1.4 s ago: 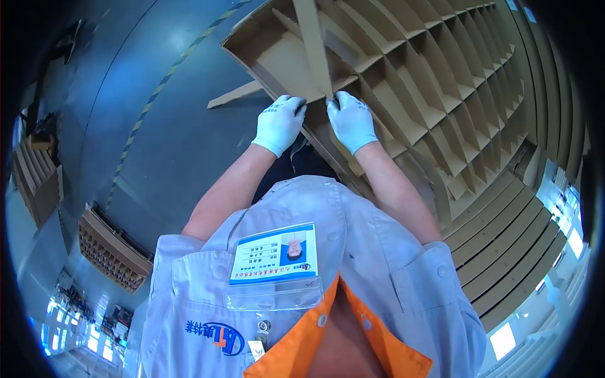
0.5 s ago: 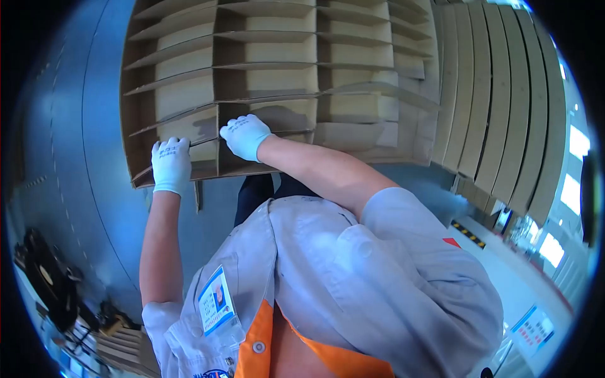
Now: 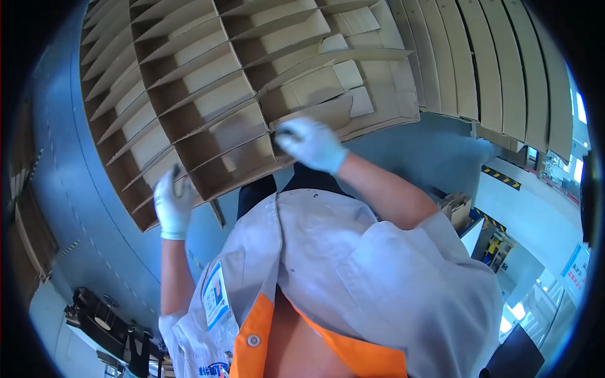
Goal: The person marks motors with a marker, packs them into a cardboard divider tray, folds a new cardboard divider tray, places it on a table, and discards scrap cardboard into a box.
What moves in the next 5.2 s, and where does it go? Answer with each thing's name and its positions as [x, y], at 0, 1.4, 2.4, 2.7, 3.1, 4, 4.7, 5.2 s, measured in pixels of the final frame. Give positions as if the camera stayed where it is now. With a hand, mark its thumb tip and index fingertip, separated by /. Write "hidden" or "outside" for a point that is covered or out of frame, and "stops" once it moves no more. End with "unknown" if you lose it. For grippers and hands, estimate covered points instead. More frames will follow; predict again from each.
cardboard divider tray: [236, 66] [250, 70] [269, 55] [275, 46] [263, 41] [280, 39] [291, 39] [284, 43]
left hand: [187, 179]/[177, 165] [318, 117]/[318, 114] [343, 98]/[323, 93] [332, 99]/[315, 90] [316, 102]/[308, 76] [350, 83]/[349, 74] [426, 107]/[429, 102] [401, 109]/[403, 100]
right hand: [281, 142]/[283, 128] [366, 107]/[368, 104] [370, 101]/[373, 101] [368, 107]/[371, 104] [357, 93]/[360, 94] [351, 104]/[350, 95] [389, 144]/[386, 128] [398, 143]/[391, 131]

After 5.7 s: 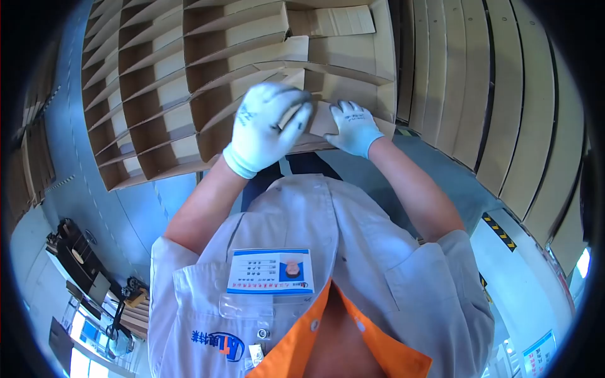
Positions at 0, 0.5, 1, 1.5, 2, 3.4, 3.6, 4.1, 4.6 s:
cardboard divider tray: [222, 52] [225, 46] [223, 34] [227, 38] [225, 35] [224, 42] stops
left hand: [305, 110]/[305, 98] [264, 109]/[263, 95] [312, 95]/[278, 73] [280, 78]/[272, 82] [288, 81]/[279, 75] [300, 78]/[281, 77] [296, 85]/[275, 80] [251, 121]/[254, 118] [252, 117]/[255, 111]
right hand: [330, 130]/[334, 101] [326, 132]/[314, 122] [321, 108]/[323, 90] [313, 65]/[316, 63] [304, 70]/[304, 59] [312, 37]/[306, 18] [315, 37]/[315, 13] [334, 116]/[330, 102] [327, 103]/[321, 98]

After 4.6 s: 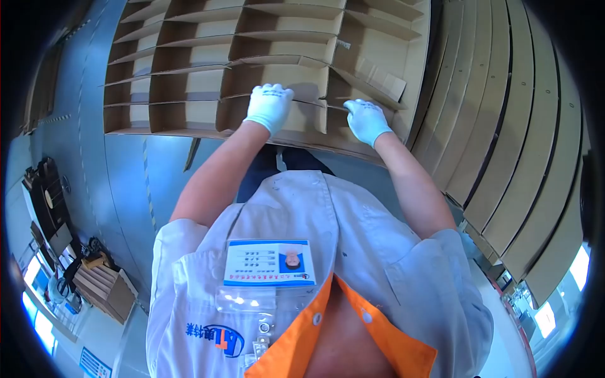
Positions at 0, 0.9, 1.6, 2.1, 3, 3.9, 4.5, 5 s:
cardboard divider tray: [269, 33] outside [238, 45] [238, 45] [238, 45] outside outside [264, 23]
long scrap cardboard strip: [193, 151] [193, 151] [193, 151] [193, 151] [192, 159] [187, 178] [173, 192] [243, 213]
left hand: [280, 102]/[284, 99] [290, 119]/[286, 87] [179, 173]/[179, 162] [190, 171]/[189, 172] [194, 183]/[194, 186] [180, 213]/[178, 214] [186, 216]/[184, 219] [254, 241]/[244, 233]
right hand: [351, 112]/[346, 107] [339, 123]/[348, 100] [183, 159]/[186, 146] [212, 178]/[221, 169] [253, 194]/[265, 192] [303, 140]/[316, 144] [424, 79]/[434, 79] [410, 80]/[410, 88]

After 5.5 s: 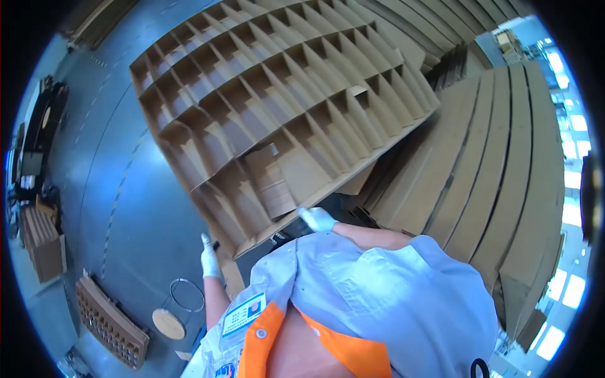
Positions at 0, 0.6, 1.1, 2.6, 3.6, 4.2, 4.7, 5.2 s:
cardboard divider tray: [269, 109] [281, 92] [275, 98] [268, 97] [234, 180] [274, 200] [288, 196] [287, 203]
long scrap cardboard strip: [232, 276] [228, 268] [228, 270] [226, 259] [457, 272] [496, 215] [499, 189] [468, 149]
left hand: [204, 235]/[218, 243] [218, 233]/[215, 243] [221, 237]/[218, 250] [209, 213]/[211, 219] [419, 285]/[417, 288] [489, 241]/[482, 236] [504, 175]/[504, 174] [475, 120]/[476, 122]
right hand: [296, 210]/[300, 220] [400, 56]/[403, 55] [399, 51]/[405, 60] [390, 131]/[385, 136] [372, 51]/[369, 57] [380, 36]/[376, 42] [420, 46]/[416, 55] [444, 85]/[438, 89]

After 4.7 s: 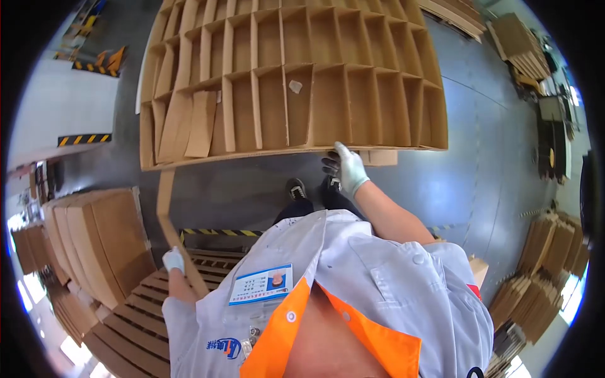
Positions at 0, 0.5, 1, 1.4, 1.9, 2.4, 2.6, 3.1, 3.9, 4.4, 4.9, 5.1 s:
cardboard divider tray: [288, 52] [285, 48] [277, 47] [271, 56] [270, 25] stops
long scrap cardboard strip: [169, 230] [223, 235] [214, 215] [195, 209] [178, 195] [102, 246] [88, 255] [66, 215] [63, 102] [88, 33] outside outside
left hand: [174, 244]/[176, 251] [242, 265]/[240, 270] [214, 248]/[218, 249] [186, 215]/[194, 214] [177, 218]/[176, 208] [97, 250]/[99, 240] [87, 261]/[77, 262] [70, 212]/[67, 207] [76, 107]/[79, 101] [92, 40]/[95, 36] outside outside
right hand: [336, 145]/[330, 149] [290, 91]/[290, 87] [285, 96]/[289, 94] [247, 20]/[254, 9] [228, 181]/[228, 169] [169, 231]/[154, 204] [144, 243]/[135, 229] [83, 224]/[81, 217] [57, 102]/[63, 99] [86, 36]/[92, 30] outside outside

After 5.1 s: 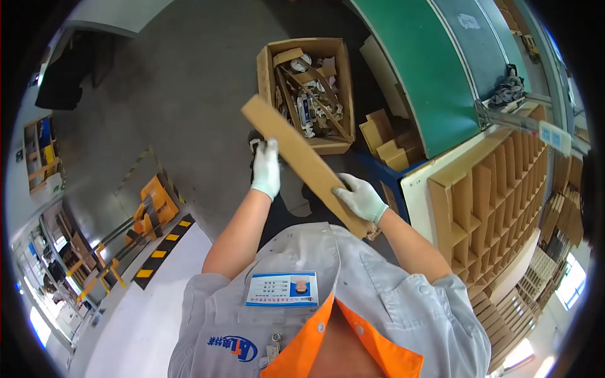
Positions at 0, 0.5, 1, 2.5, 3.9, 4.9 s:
long scrap cardboard strip: [307, 165] [308, 85] [297, 81] hidden hidden hidden
left hand: [272, 141]/[268, 140] [231, 146]/[232, 148] [229, 136]/[227, 138] [379, 275]/[382, 266] [490, 307]/[491, 300] [548, 237]/[548, 229]
right hand: [335, 190]/[339, 175] [320, 92]/[322, 88] [278, 109]/[288, 102] [355, 339]/[352, 333] [499, 361]/[504, 359] [563, 285]/[566, 289]

